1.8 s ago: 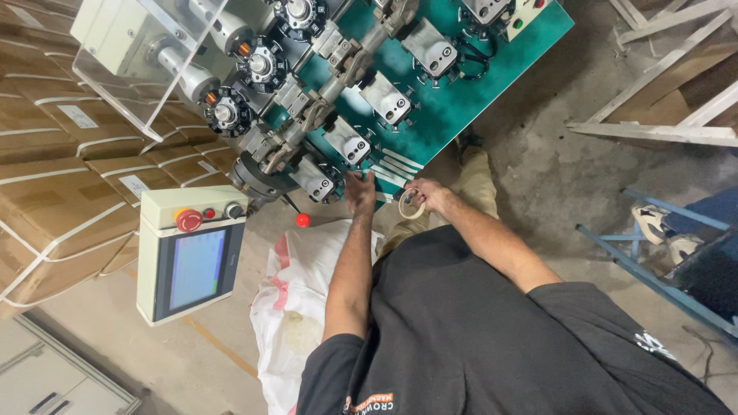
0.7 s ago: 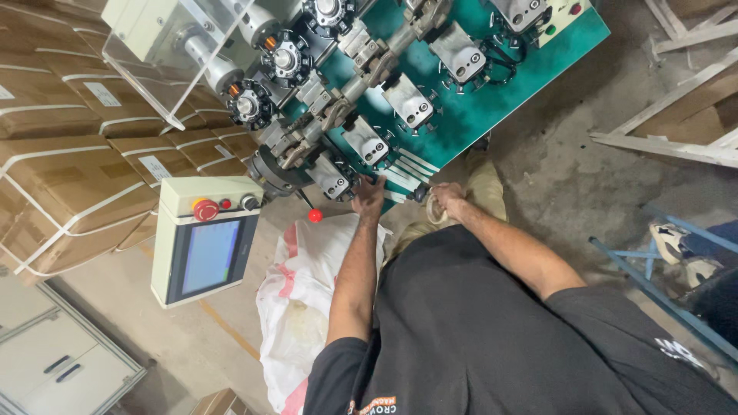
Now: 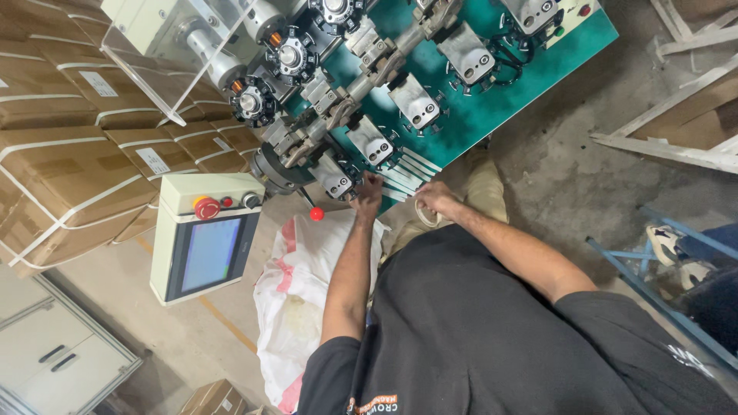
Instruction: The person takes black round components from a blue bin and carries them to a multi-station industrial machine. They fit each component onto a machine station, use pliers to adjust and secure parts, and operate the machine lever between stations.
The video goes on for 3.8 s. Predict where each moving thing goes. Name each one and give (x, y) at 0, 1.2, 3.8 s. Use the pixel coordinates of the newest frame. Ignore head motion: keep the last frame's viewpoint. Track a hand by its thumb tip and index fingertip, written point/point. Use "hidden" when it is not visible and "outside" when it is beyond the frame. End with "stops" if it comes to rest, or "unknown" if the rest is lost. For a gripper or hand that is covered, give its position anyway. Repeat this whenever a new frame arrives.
roll of masking tape: (428, 212) (427, 211) (422, 108)
short lever with red knob: (311, 207) (311, 207) (268, 219)
left hand: (388, 168)/(379, 169) (371, 170)/(366, 166) (242, 200)/(259, 197)

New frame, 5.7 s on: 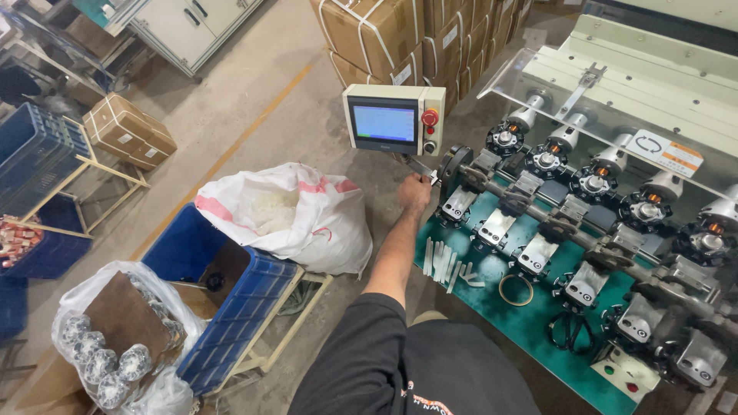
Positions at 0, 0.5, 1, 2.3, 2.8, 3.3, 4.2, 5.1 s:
left hand: (429, 168)/(426, 175) (429, 169)/(426, 174) (432, 173)/(430, 175) (431, 172)/(428, 178) (431, 173)/(427, 180) (433, 174)/(430, 175) (440, 184)/(435, 189) (428, 184)/(430, 190)

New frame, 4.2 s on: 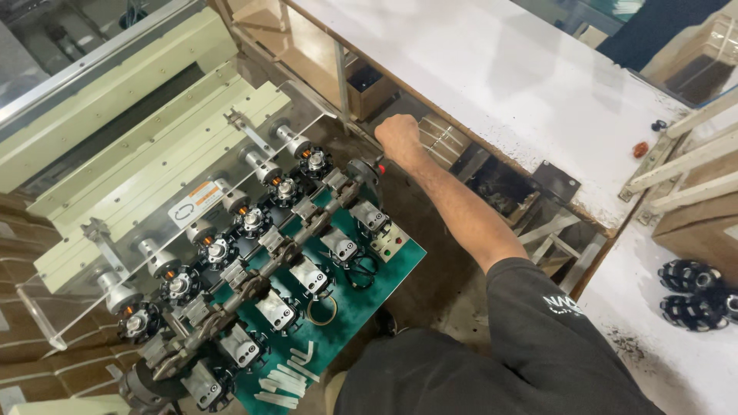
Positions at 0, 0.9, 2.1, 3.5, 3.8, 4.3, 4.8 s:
black-handled scissors: (359, 270) (359, 270) (359, 270) (359, 270) (359, 270) (353, 284) (401, 299)
short lever with red knob: hidden (182, 402) (192, 414) outside outside hidden hidden
left hand: (169, 382)/(174, 388) (161, 401)/(172, 397) outside/(177, 411) outside outside/(159, 414) (162, 411)/outside (178, 318)/(145, 312)
right hand: (392, 147)/(390, 141) (403, 147)/(403, 134) (403, 151)/(405, 140) (386, 259)/(397, 252) (349, 278)/(358, 270) (358, 294)/(366, 282) (418, 313)/(423, 299)

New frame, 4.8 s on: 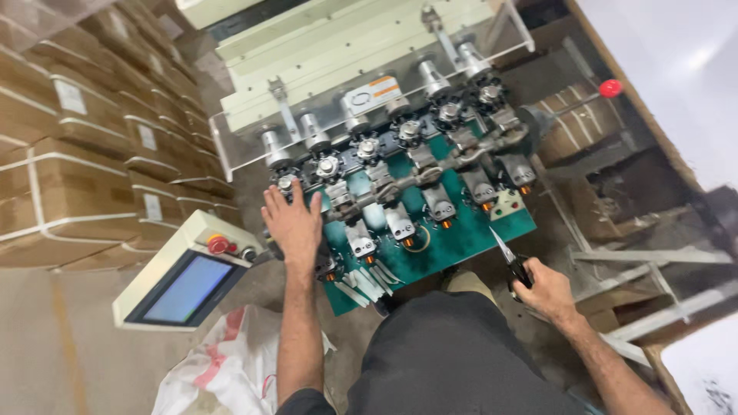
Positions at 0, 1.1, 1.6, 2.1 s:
black-handled scissors: (512, 261) (553, 90) (560, 81) (566, 89)
left hand: (317, 196)/(292, 179) (487, 98)/(477, 106) (467, 92)/(466, 97) (473, 125)/(475, 121)
right hand: (517, 280)/(527, 269) (545, 123)/(554, 109) (541, 121)/(546, 112) (544, 129)/(549, 119)

